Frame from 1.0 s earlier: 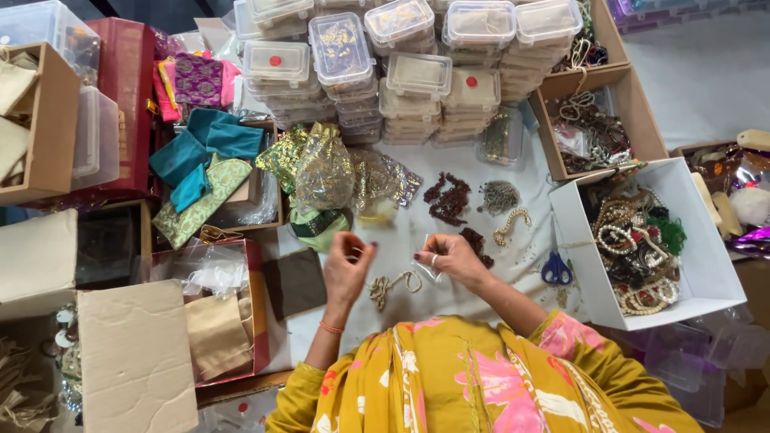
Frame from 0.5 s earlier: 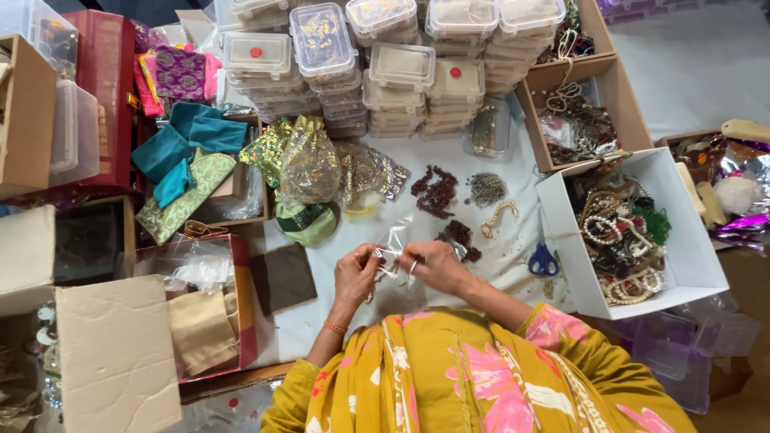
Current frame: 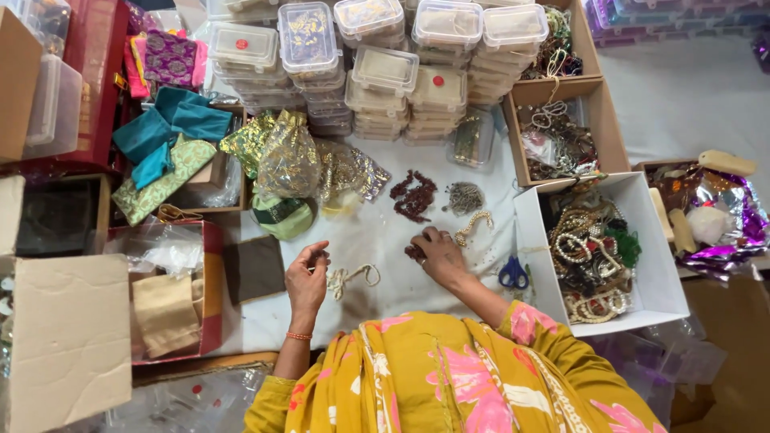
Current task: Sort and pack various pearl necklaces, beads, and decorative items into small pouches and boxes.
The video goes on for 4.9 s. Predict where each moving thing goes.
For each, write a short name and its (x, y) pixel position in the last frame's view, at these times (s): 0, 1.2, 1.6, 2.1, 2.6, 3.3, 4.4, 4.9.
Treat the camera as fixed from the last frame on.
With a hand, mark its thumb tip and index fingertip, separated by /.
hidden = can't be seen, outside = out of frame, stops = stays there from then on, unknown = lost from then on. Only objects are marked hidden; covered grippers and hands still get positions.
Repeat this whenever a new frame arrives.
dark red bead necklace: (417, 250) (453, 211) (451, 213) (380, 240) (382, 237) (407, 223) (405, 238) (421, 244)
small clear plastic pouch: hidden hidden (442, 275) (442, 275) (442, 275) (356, 240) (360, 258) (376, 248)
left hand: (321, 255)/(326, 244) (367, 279)/(366, 266) (367, 261)/(344, 233) (355, 211)/(380, 205) (357, 207)/(382, 205) (375, 231)/(394, 232) (340, 222)/(357, 226) (350, 263)/(349, 254)
right hand: (419, 261)/(414, 241) (438, 196)/(431, 200) (438, 226)/(431, 195) (383, 208)/(375, 195) (394, 207)/(370, 218) (416, 184)/(401, 199) (414, 201)/(393, 213) (431, 224)/(410, 227)

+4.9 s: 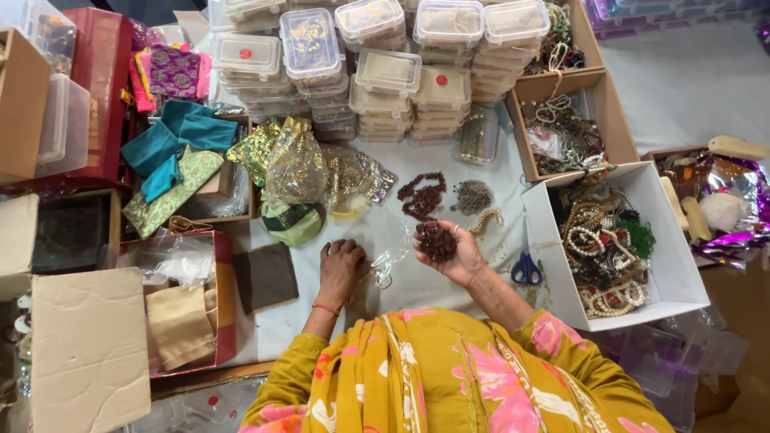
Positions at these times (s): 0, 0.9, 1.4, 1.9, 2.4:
dark red bead necklace: (436, 242) outside (438, 319) (434, 280) (398, 271)
left hand: (364, 265)/(362, 256) (363, 264)/(361, 254) (366, 265)/(365, 252) (367, 265)/(365, 252) (378, 241)/(408, 247)
right hand: (443, 221)/(423, 225) outside (448, 274)/(408, 285) (468, 235)/(420, 238) (439, 250)/(395, 242)

